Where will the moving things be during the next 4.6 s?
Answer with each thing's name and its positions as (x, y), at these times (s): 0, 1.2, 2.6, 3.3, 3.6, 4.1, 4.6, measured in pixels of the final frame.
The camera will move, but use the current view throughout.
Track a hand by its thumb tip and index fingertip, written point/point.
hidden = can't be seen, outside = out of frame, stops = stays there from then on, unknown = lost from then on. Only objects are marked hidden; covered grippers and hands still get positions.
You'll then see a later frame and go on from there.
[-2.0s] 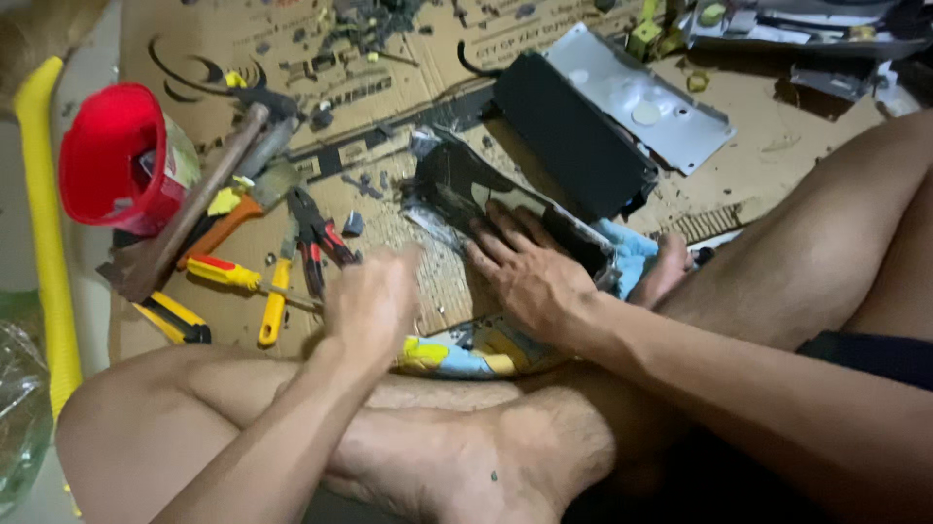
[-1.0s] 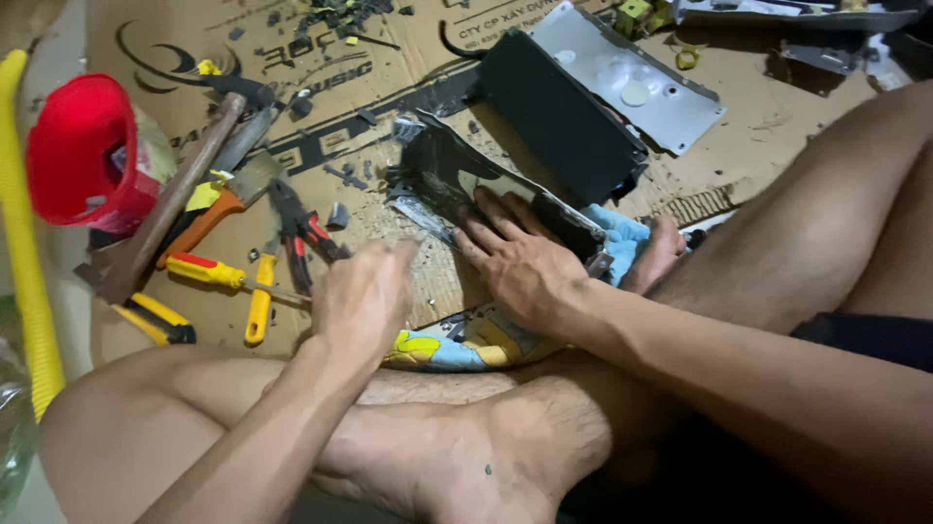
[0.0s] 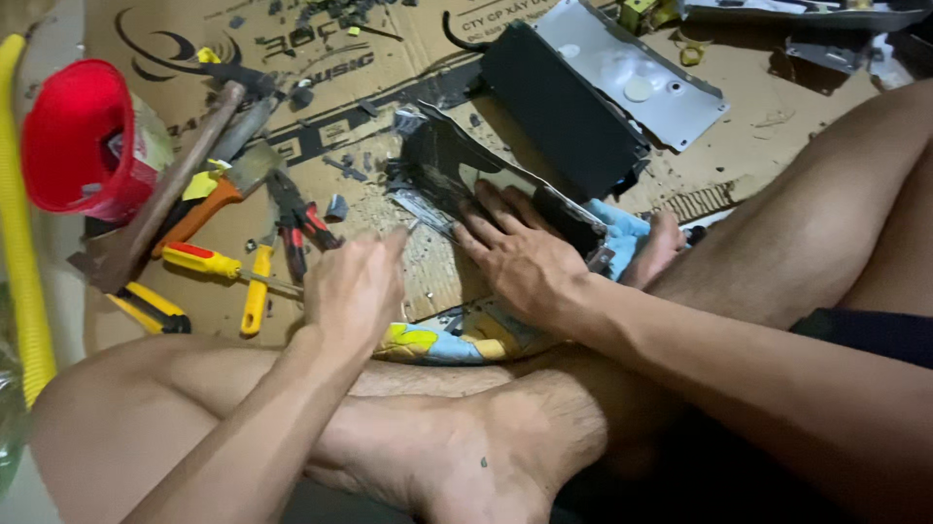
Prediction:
bent metal casing with dark coating: (484, 185) (484, 185) (486, 188) (501, 209) (497, 216) (500, 187) (505, 191)
small screwdriver with amber handle: (407, 233) (423, 240) (331, 232) (332, 310) stops
knife with yellow handle: (259, 275) (259, 275) (259, 275) (259, 275) (259, 275) (259, 275) (258, 223)
red and black pliers: (296, 218) (296, 218) (296, 218) (296, 218) (297, 223) (227, 201) (220, 218)
left hand: (391, 260)/(407, 252) (401, 266)/(423, 259) (335, 247)/(338, 237) (323, 247)/(303, 247) (344, 248)/(304, 241) (267, 247)/(214, 226) (287, 237)/(265, 224)
right hand: (488, 262)/(455, 225) (485, 266)/(456, 226) (472, 242)/(468, 224) (564, 198)/(604, 175) (558, 240)/(570, 197) (567, 176)/(574, 162) (577, 192)/(573, 187)

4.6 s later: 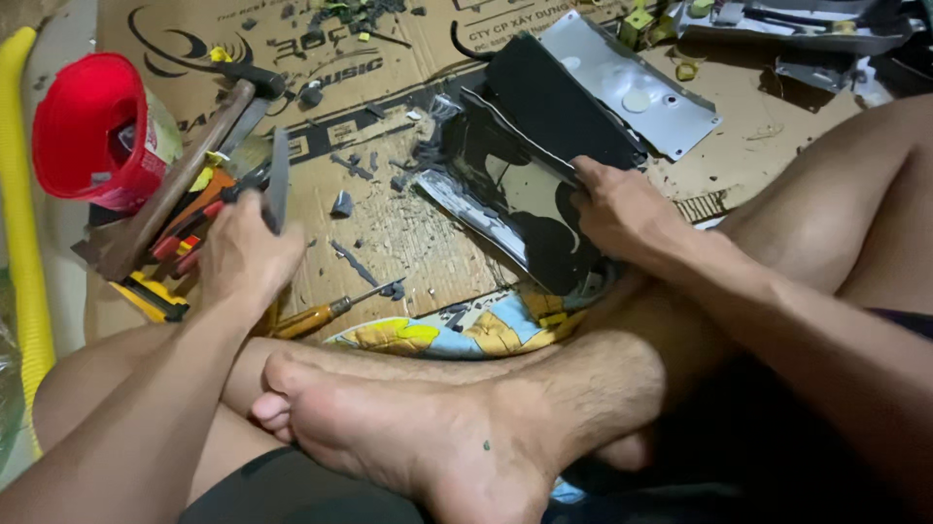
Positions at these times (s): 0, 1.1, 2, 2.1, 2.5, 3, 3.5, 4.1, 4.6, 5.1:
bent metal casing with dark coating: (507, 195) (501, 198) (496, 196) (493, 195) (497, 198) (491, 197) (493, 197) (490, 196) stops
knife with yellow handle: (274, 211) (386, 238) (367, 246) (360, 244) (345, 247) (361, 237) (360, 253) (360, 262) (355, 264) (352, 264)
left hand: (294, 232)/(271, 219) (418, 234)/(399, 261) (404, 253)/(394, 256) (403, 246)/(386, 255) (395, 244)/(395, 245) (410, 240)/(401, 258) (409, 241)/(399, 252) (412, 247)/(408, 263) (426, 253)/(408, 263) (412, 249)/(403, 254)
right hand: (577, 197)/(573, 193) (576, 205)/(568, 178) (580, 206)/(562, 174) (581, 206)/(561, 174) (585, 200)/(569, 168) (580, 210)/(568, 168) (588, 205)/(564, 154) (579, 211)/(558, 171) (577, 211)/(559, 170) (575, 218)/(558, 165)

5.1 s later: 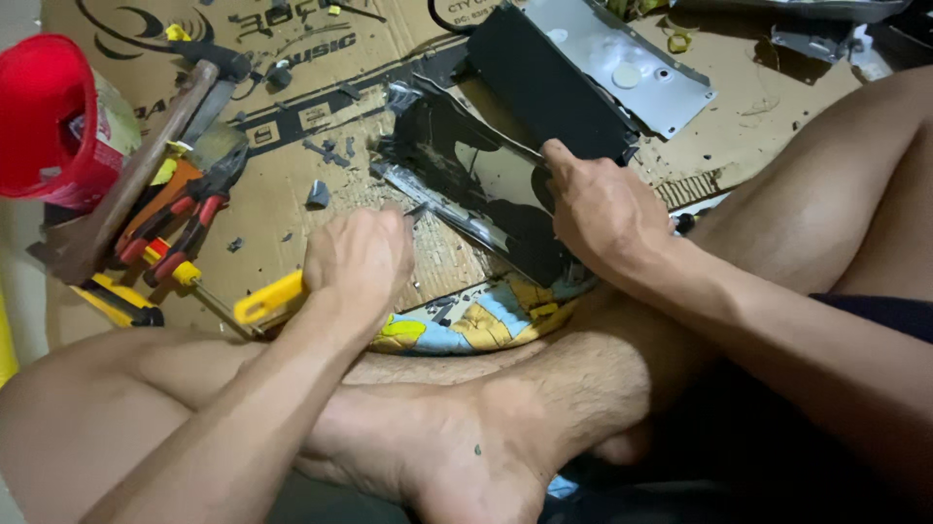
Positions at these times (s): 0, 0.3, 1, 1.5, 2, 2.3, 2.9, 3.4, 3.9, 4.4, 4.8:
bent metal casing with dark coating: (474, 180) (481, 180) (478, 179) (481, 175) (478, 182) (482, 182) (482, 178) (481, 172) (483, 178) (477, 178) (483, 151)
knife with yellow handle: (329, 263) (331, 261) (338, 262) (302, 237) (300, 233) (325, 247) (311, 242) (307, 240) (321, 256) (246, 233) (263, 229)
left hand: (399, 239)/(389, 244) (395, 240)/(390, 250) (418, 235)/(403, 250) (378, 210)/(375, 227) (373, 203)/(368, 229) (392, 202)/(385, 231) (383, 195)/(376, 231) (382, 184)/(370, 204) (397, 219)/(382, 240) (326, 212)/(313, 211) (303, 252)/(318, 238)
right hand: (570, 202)/(550, 146) (575, 191)/(562, 151) (571, 189)/(548, 145) (570, 188)/(553, 158) (567, 192)/(545, 145) (571, 191)/(558, 153) (577, 195)/(552, 158) (584, 197)/(551, 161) (575, 188)/(551, 152) (527, 200)/(550, 197) (544, 167)/(560, 184)

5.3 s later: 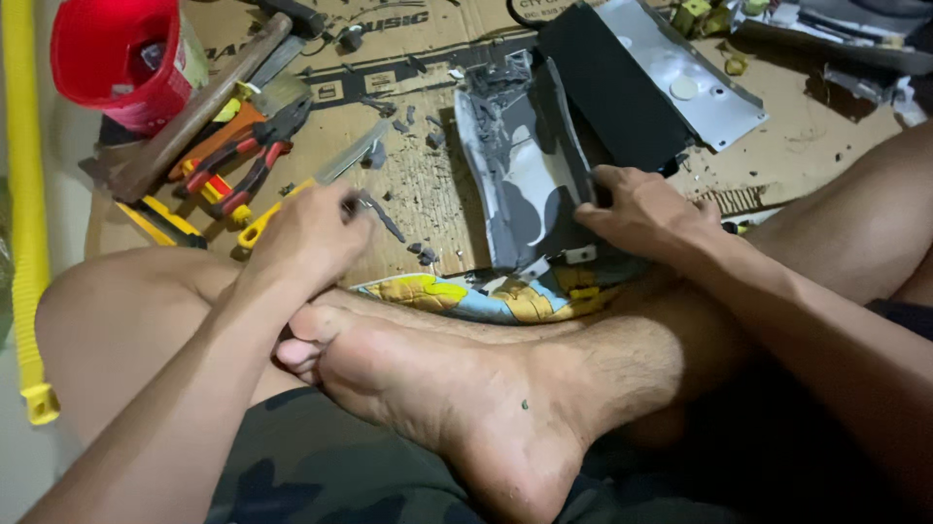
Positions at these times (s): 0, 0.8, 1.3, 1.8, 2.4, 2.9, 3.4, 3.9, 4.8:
bent metal casing with dark coating: (522, 163) (562, 187) (555, 197) (555, 189) (553, 192) (541, 196) (542, 200) (538, 193) (571, 177)
small screwdriver with amber handle: (384, 234) (413, 188) (481, 170) hidden hidden hidden (410, 195) stops
knife with yellow handle: (311, 186) (311, 186) (311, 186) (311, 186) (311, 186) (311, 186) (315, 184) (398, 134) (398, 134)
yellow and black utility cutter: (163, 224) (163, 224) (163, 224) (163, 224) (163, 224) (163, 224) (163, 224) (224, 205) (356, 164)
left hand: (369, 217)/(365, 212) (433, 189)/(427, 178) (484, 183)/(495, 169) (482, 191)/(483, 200) (488, 194)/(489, 205) (443, 141)/(442, 148) (314, 199)/(297, 184) (202, 187)/(174, 188) (374, 166)/(356, 155)
right hand: (574, 202)/(596, 198) (597, 176)/(619, 162) (599, 187)/(600, 176) (582, 184)/(588, 155) (584, 186)/(582, 151) (581, 191)/(588, 169) (574, 191)/(581, 172) (557, 184)/(564, 185) (614, 143)/(592, 150)

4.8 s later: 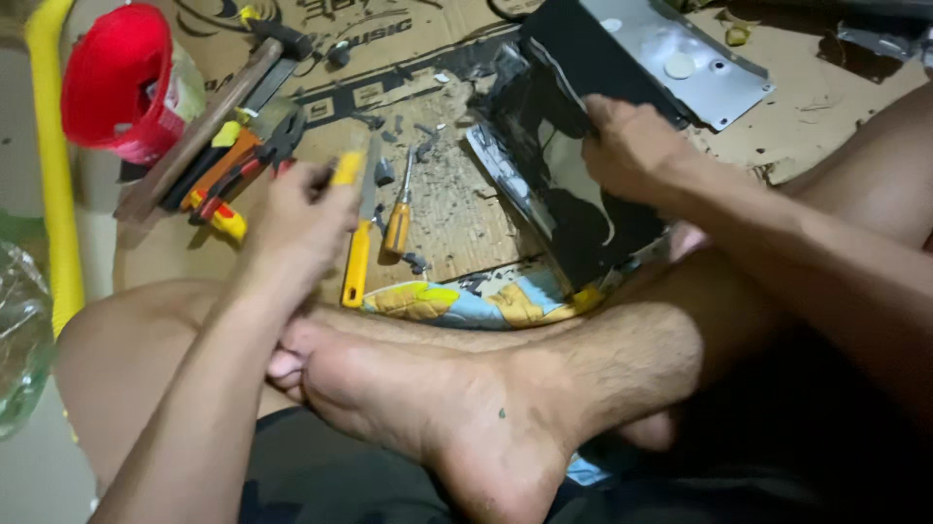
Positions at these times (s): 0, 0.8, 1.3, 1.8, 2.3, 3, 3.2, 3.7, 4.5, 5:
bent metal casing with dark coating: (561, 172) (548, 183) (545, 178) (535, 178) (532, 183) (535, 179) (532, 180) (543, 178) stops
yellow and black utility cutter: (335, 182) (384, 205) (368, 206) (384, 207) (380, 213) (380, 210) (372, 208) (446, 266) (427, 212) (414, 174)
left hand: (351, 183)/(339, 171) (460, 158)/(419, 210) (457, 165)/(410, 209) (460, 168)/(427, 224) (463, 186)/(420, 206) (457, 182)/(426, 200) (455, 187)/(420, 207) (473, 200)/(474, 215) (468, 190)/(449, 208) (461, 175)/(442, 191)
right hand: (601, 132)/(581, 142) (582, 144)/(577, 144) (588, 139)/(572, 140) (603, 153)/(570, 145) (569, 171)/(557, 136) (582, 171)/(567, 155) (579, 183)/(567, 143) (602, 174)/(579, 136) (591, 160)/(579, 138) (592, 163)/(572, 137)

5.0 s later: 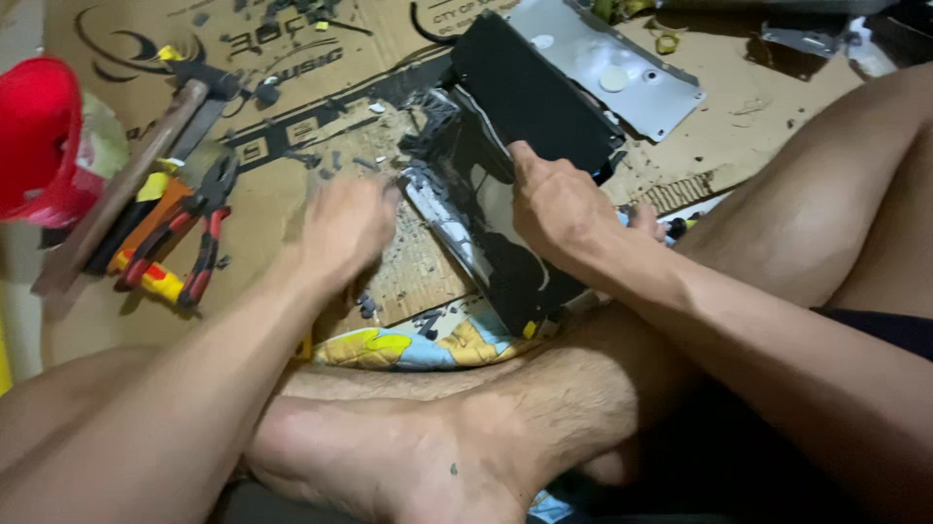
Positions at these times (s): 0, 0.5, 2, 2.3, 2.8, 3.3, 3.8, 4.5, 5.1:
bent metal casing with dark coating: (487, 213) (489, 214) (475, 195) (473, 218) (474, 235) (440, 246) (489, 323) (476, 349) (477, 355)
small screwdriver with amber handle: (333, 255) (333, 255) (333, 255) (299, 275) (275, 277) (305, 293) (324, 352) (371, 309) hidden
yellow and black utility cutter: (350, 218) (353, 211) (289, 237) (277, 268) stops
left hand: (401, 213)/(385, 229) (385, 197)/(376, 216) (346, 260)/(333, 247) (365, 260)/(341, 249) (387, 247)/(394, 252) (399, 269)/(384, 250) (411, 323)/(395, 299) (395, 288)/(406, 268) (406, 318)/(412, 329)
right hand: (528, 194)/(507, 167) (534, 199)/(522, 178) (483, 209)/(514, 171) (488, 226)/(518, 196) (471, 199)/(514, 194) (442, 145)/(469, 191) (446, 198)/(477, 168) (450, 268)/(487, 216) (451, 263)/(472, 217)

